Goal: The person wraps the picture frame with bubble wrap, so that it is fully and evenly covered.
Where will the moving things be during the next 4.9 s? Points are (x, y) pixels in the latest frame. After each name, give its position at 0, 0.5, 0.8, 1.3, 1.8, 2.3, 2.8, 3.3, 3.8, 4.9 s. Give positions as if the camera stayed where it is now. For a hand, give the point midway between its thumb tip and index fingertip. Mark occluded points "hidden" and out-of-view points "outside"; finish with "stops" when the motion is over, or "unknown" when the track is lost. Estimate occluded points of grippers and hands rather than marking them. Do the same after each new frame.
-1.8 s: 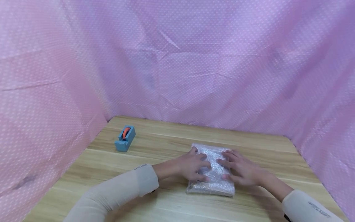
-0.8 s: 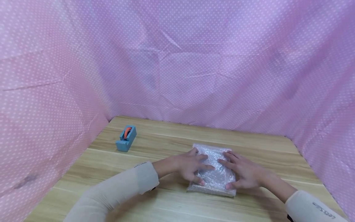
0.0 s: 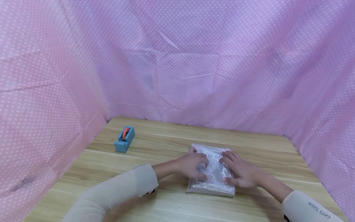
left hand: (207, 176) (205, 174) (206, 174) (214, 181) (214, 181) (214, 181) (211, 181) (188, 164) (144, 137) (118, 141)
right hand: (220, 171) (222, 171) (224, 170) (224, 170) (222, 169) (224, 176) stops

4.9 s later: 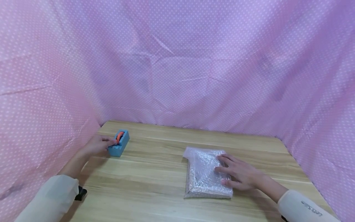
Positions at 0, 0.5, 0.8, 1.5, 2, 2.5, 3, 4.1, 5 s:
strip of clear tape: hidden hidden hidden (113, 145) (113, 148) (110, 149) (110, 148) (110, 150) (111, 153)
left hand: (112, 144) (113, 143) (113, 143) (111, 146) (109, 154) (105, 157) (105, 155) (105, 157) (105, 160)

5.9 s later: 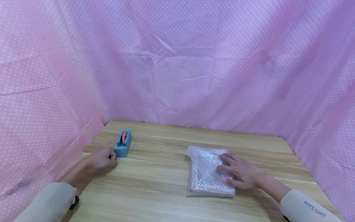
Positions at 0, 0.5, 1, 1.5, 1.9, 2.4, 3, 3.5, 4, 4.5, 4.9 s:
strip of clear tape: (119, 156) (122, 158) (150, 157) (185, 159) (207, 163) (209, 164) hidden hidden hidden hidden hidden

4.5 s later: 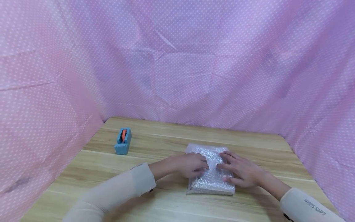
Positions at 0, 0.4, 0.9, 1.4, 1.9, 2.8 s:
left hand: (206, 174) (209, 183) stops

